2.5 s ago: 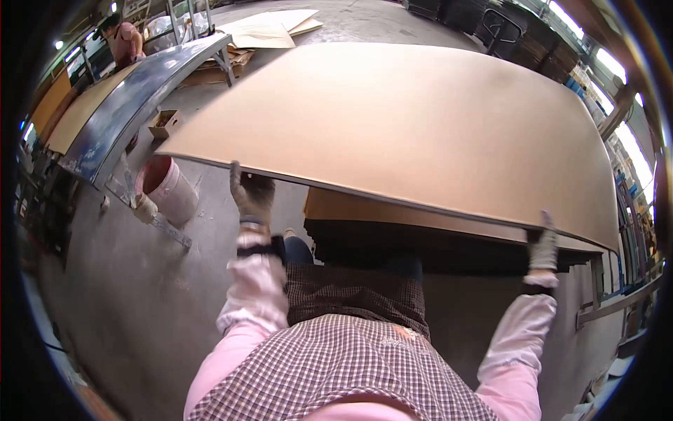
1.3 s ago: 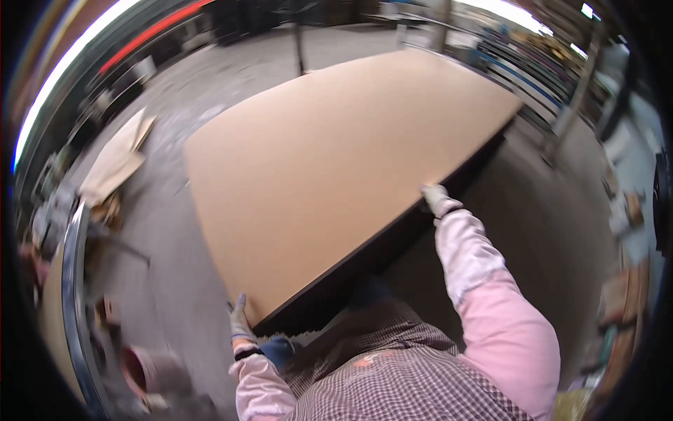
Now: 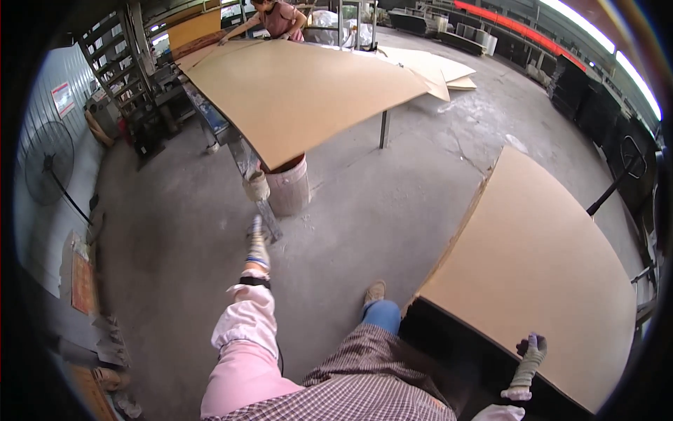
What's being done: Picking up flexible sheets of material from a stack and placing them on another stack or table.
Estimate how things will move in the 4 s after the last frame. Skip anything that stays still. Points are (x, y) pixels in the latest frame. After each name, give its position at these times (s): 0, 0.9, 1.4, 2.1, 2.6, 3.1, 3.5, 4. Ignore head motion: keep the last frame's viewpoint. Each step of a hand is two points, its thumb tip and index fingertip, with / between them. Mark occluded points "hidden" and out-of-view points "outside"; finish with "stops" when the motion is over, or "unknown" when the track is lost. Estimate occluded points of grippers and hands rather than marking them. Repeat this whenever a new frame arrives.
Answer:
large tan flexible sheet: (289, 84) (385, 68) (547, 256) (557, 283) (556, 280) (562, 306) (554, 289) (540, 262)
left hand: (260, 219)/(260, 223) (220, 102)/(227, 103) (404, 241)/(407, 236) (414, 278)/(410, 274) (424, 281)/(414, 273) (434, 273)/(424, 259) (437, 278)/(421, 253) (285, 230)/(277, 232)
right hand: (534, 334)/(533, 338) (620, 199)/(618, 192) unknown

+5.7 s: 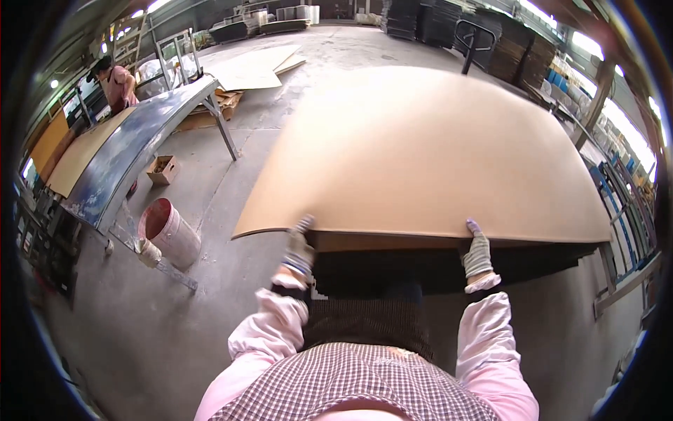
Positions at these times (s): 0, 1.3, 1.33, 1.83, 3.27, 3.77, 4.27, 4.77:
large tan flexible sheet: (426, 158) (433, 173) (434, 173) (431, 171) (415, 156) (415, 156) (415, 156) hidden
large tan flexible sheet: (82, 153) (82, 153) (82, 153) (82, 153) (181, 111) (334, 184) (430, 174) (435, 177)
left hand: (302, 217)/(303, 211) (313, 231)/(308, 225) (313, 233)/(309, 227) (327, 228)/(308, 225) (182, 104)/(187, 105) (191, 205)/(198, 200) (281, 219)/(290, 214) (298, 245)/(300, 238)
right hand: (478, 230)/(482, 222) (507, 247)/(507, 255) (507, 248)/(508, 256) (510, 243)/(509, 246) (253, 80)/(246, 70) (643, 229)/(641, 217) (535, 242)/(532, 241) (524, 254)/(522, 254)

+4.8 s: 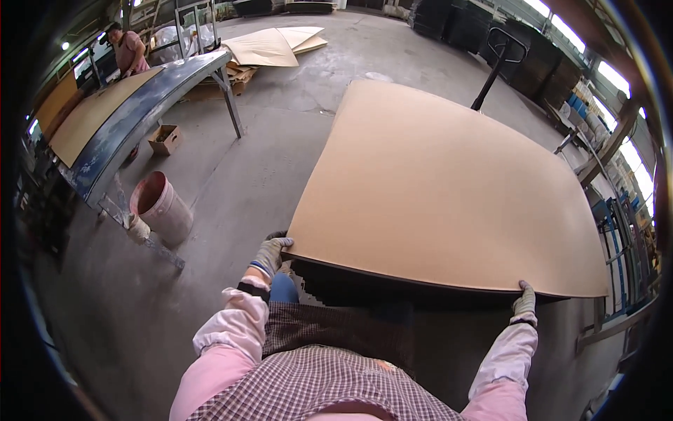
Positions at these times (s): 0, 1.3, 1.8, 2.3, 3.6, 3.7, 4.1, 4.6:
large tan flexible sheet: (447, 189) (471, 203) (453, 195) (418, 178) (418, 178) (418, 178) hidden hidden
large tan flexible sheet: (93, 114) (93, 114) (93, 114) (142, 142) (378, 159) (391, 161) (441, 178) (443, 180)
left hand: (291, 242)/(293, 234) (303, 226)/(293, 216) (304, 230)/(282, 217) (146, 229)/(161, 228) (260, 237)/(259, 226) (244, 200)/(248, 200) (265, 225)/(271, 225) (298, 221)/(293, 226)
right hand: (522, 280)/(521, 279) (506, 262)/(512, 277) (506, 262)/(508, 271) (492, 266)/(493, 270) (597, 244)/(587, 237) (518, 253)/(524, 234) (505, 263)/(503, 260) (502, 271)/(503, 271)

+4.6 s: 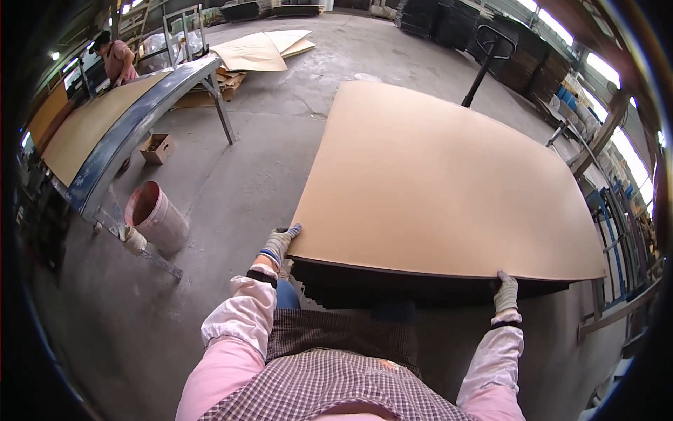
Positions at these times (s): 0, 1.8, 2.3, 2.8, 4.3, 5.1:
large tan flexible sheet: (442, 184) (421, 178) (421, 178) (421, 178) hidden hidden
large tan flexible sheet: (93, 124) (121, 125) (273, 83) (442, 187) (448, 195) (439, 194)
left hand: (300, 227)/(294, 232) (190, 144)/(196, 141) (56, 217)/(61, 212) (273, 212)/(281, 207) (297, 232)/(294, 230) (281, 250)/(257, 236)
right hand: (500, 272)/(501, 271) (264, 217)/(278, 192) (540, 117)/(537, 89) (510, 275)/(525, 257) (504, 266)/(503, 274) (472, 286)/(474, 291)

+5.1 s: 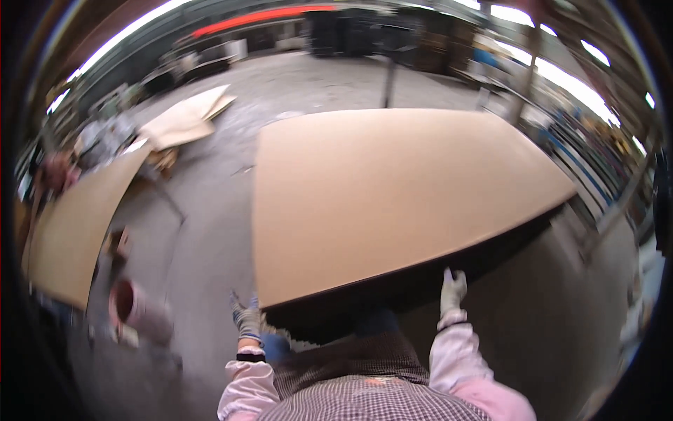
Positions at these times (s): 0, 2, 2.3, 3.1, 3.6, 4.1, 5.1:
large tan flexible sheet: (74, 226) (359, 179) (373, 186) (390, 190) (417, 196) (389, 198) (265, 195)
left hand: (258, 294)/(234, 288) (251, 260)/(253, 258) (232, 274)/(243, 270) (276, 278)/(265, 277) (272, 270)/(255, 266) (273, 276)/(254, 270) (158, 215)/(167, 211)
right hand: (452, 268)/(457, 272) (440, 226)/(438, 219) (467, 231)/(467, 229) (480, 239)/(481, 239) (471, 232)/(478, 239) (467, 230)/(472, 238) (168, 227)/(175, 211)

